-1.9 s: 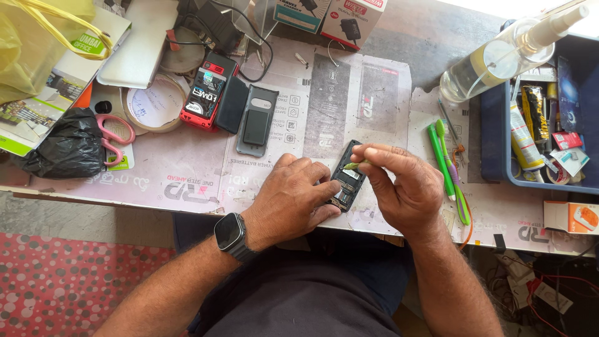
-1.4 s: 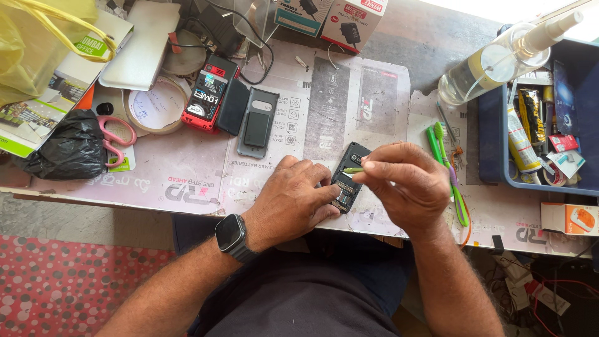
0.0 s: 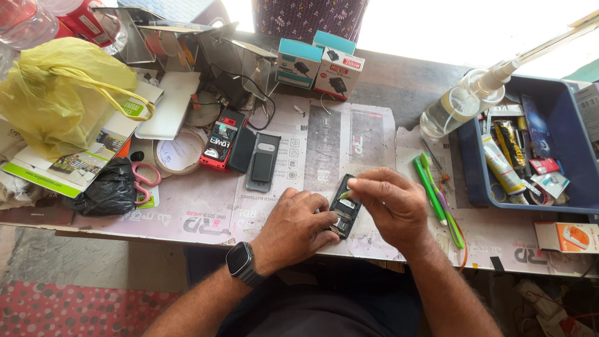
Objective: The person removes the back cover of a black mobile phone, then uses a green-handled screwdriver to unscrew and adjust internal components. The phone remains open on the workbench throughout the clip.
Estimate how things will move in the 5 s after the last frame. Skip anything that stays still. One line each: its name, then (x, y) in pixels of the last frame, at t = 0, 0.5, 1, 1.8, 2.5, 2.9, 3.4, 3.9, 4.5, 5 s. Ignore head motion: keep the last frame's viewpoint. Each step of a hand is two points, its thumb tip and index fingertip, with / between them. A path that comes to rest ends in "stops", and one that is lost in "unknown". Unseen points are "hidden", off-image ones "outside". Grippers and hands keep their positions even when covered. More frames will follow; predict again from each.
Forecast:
left hand: (336, 241)/(335, 221) (336, 241)/(333, 223) (336, 241)/(333, 222) (337, 242)/(333, 222) (336, 241)/(332, 222) (336, 241)/(331, 222) (334, 241)/(334, 222) (335, 242)/(333, 222) (338, 234)/(331, 205) (326, 210)/(321, 206)
right hand: (351, 194)/(350, 183) (348, 196)/(346, 184) (350, 196)/(347, 184) (348, 196)/(344, 183) (346, 199)/(343, 187) (346, 198)/(343, 187) (350, 195)/(345, 185) (348, 197)/(345, 186) (362, 191)/(365, 178) (356, 200)/(363, 185)

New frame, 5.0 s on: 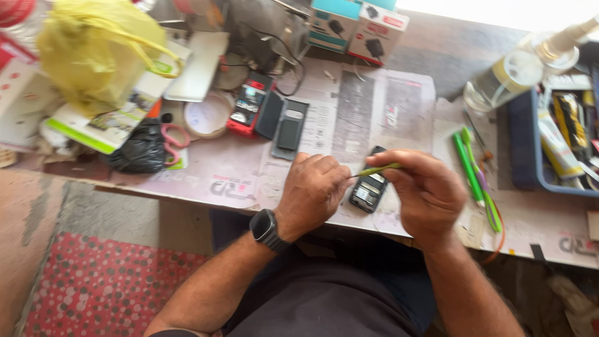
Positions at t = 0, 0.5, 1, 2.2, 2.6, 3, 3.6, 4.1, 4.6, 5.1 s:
green-handled screwdriver: (374, 170) (416, 168) (416, 183) (404, 180) (404, 179) (404, 179) (406, 181) (406, 179) (404, 174) (406, 174)
left hand: (354, 182)/(348, 178) (289, 156)/(288, 146) (367, 220)/(369, 177) (363, 217)/(368, 187) (363, 218)/(367, 187) (362, 219)/(366, 188) (362, 217)/(366, 188) (363, 218)/(368, 188) (366, 214)/(367, 186) (366, 212)/(368, 182)
right hand: (388, 172)/(397, 156) (432, 168)/(450, 155) (427, 183)/(447, 168) (406, 181)/(415, 168) (407, 179)/(414, 167) (407, 181)/(413, 168) (407, 184)/(418, 169) (405, 183)/(414, 167) (402, 177)/(408, 159) (405, 177)/(410, 164)

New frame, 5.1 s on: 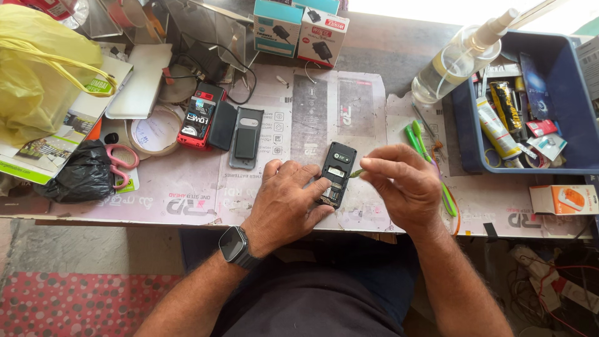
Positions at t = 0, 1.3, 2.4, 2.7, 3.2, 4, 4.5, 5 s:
green-handled screwdriver: (360, 171) (360, 174) (362, 172) (363, 169) (372, 165) (388, 163) (389, 174) (492, 169)
left hand: (331, 212)/(329, 183) (330, 213)/(329, 184) (331, 211)/(329, 182) (330, 212)/(328, 181) (333, 201)/(327, 174) (243, 158)/(248, 158) (290, 184)/(288, 169) (323, 208)/(325, 179)
right hand: (360, 175)/(363, 162) (360, 177)/(364, 163) (363, 174)/(369, 161) (368, 172)/(372, 153) (381, 165)/(391, 148) (407, 158)/(422, 145) (406, 168)/(446, 134) (562, 170)/(535, 151)

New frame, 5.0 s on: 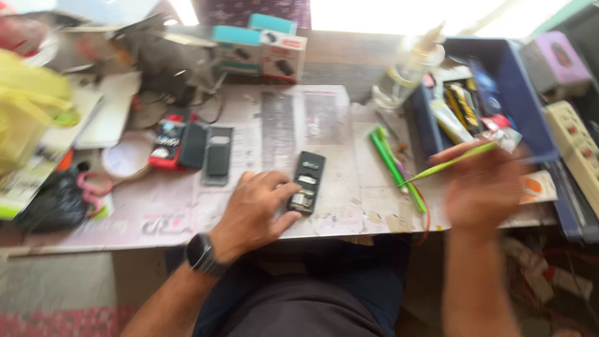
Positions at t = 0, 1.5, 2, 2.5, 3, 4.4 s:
black mobile phone with open back: (306, 183) (317, 185) (325, 177) (306, 190) (305, 193) (303, 194)
green-handled screwdriver: (447, 165) (380, 170) (385, 169) (362, 163) (357, 166) hidden
left hand: (296, 216)/(296, 189) (307, 178)/(319, 174) (327, 174)/(338, 160) (312, 209)/(310, 172) (309, 210)/(311, 180) (304, 210)/(307, 180)
right hand: (506, 160)/(482, 144) (378, 169)/(405, 147) (377, 170)/(389, 156) (360, 164)/(388, 146) (356, 166)/(384, 156) (319, 170)/(326, 159)

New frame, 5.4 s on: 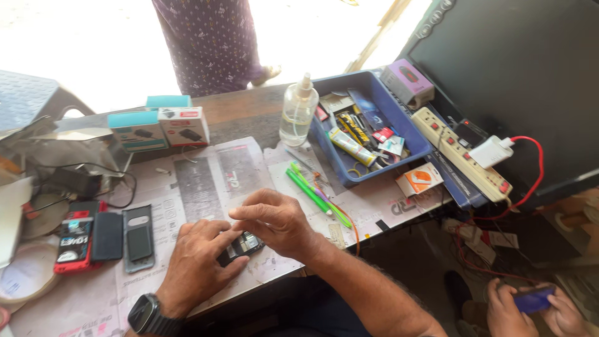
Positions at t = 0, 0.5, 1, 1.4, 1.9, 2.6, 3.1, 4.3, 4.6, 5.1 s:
right hand: (238, 227)/(233, 213) (248, 220)/(241, 205) (246, 217)/(239, 205) (246, 215)/(239, 204) (249, 216)/(241, 207) (249, 217)/(240, 209) (250, 227)/(242, 213) (248, 218)/(241, 207) stops

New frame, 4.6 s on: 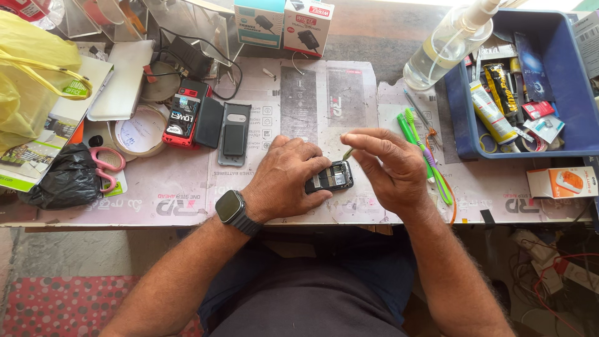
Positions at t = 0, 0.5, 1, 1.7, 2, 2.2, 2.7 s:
green-handled screwdriver: (348, 154) (350, 154) (349, 155) (360, 148) (343, 155) (367, 144) (393, 153)
left hand: (329, 198)/(329, 165) (329, 197)/(329, 165) (330, 197)/(329, 165) (330, 197)/(329, 165) (329, 173)/(323, 165) (287, 156)/(290, 157) (238, 150)/(237, 144)
right hand: (349, 157)/(349, 140) (351, 155)/(352, 139) (350, 153)/(351, 136) (365, 149)/(372, 127) (358, 152)/(364, 133) (381, 138)/(402, 124) (405, 146)/(427, 133)

